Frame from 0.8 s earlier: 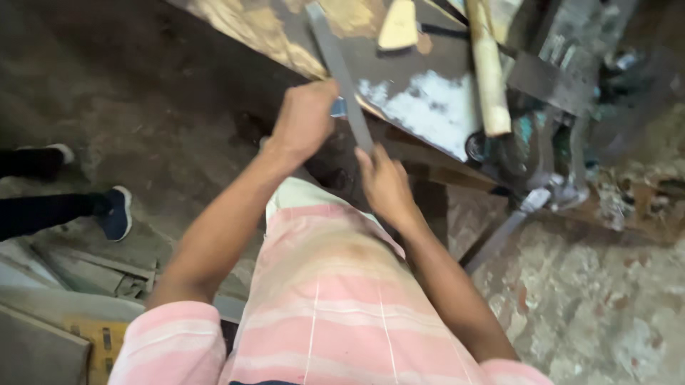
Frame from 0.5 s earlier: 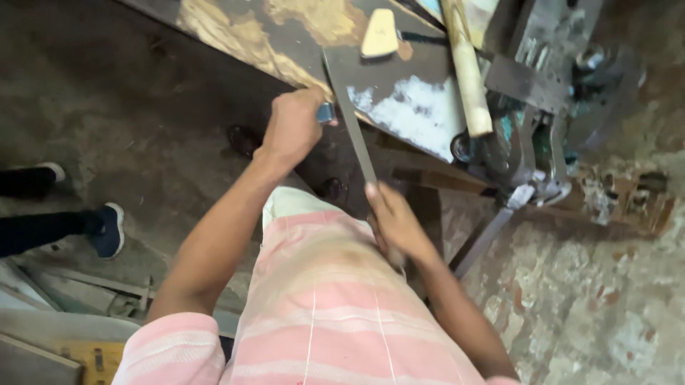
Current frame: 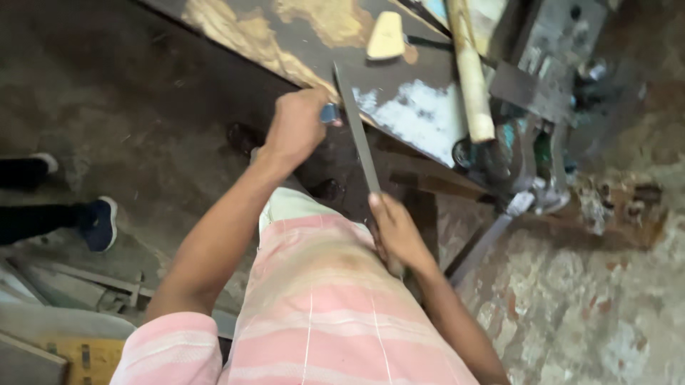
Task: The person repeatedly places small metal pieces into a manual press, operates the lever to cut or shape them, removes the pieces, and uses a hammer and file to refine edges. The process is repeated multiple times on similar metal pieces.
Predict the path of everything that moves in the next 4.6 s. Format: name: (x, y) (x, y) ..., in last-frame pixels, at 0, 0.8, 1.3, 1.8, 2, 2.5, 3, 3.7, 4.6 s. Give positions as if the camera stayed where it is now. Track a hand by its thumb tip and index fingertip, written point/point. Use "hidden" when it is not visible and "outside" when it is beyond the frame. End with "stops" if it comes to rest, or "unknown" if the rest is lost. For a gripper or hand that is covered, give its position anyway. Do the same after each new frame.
flat metal file with wooden handle: (367, 167) (342, 102) (329, 112) (359, 108) (383, 26) outside stops
small bent blue steel strip: (327, 112) (328, 112) (317, 108) (321, 116) (291, 177) (276, 224) (217, 250) (243, 247) (224, 266)
pale yellow wooden block: (386, 37) (386, 37) (386, 37) (386, 37) (386, 37) (408, 33) outside outside outside
left hand: (323, 113)/(326, 106) (324, 114)/(333, 100) (317, 106)/(327, 93) (313, 118)/(310, 112) (308, 177)/(291, 171) (291, 235)/(274, 206) (247, 248)/(208, 242) (259, 248)/(220, 216) (204, 285)/(204, 239)
right hand: (368, 186)/(363, 196) (358, 145)/(359, 157) (351, 150)/(365, 156) (372, 134)/(381, 138) (388, 52)/(388, 47) (423, 24)/outside (218, 267)/(215, 230) (247, 272)/(245, 241) (243, 267)/(231, 239)

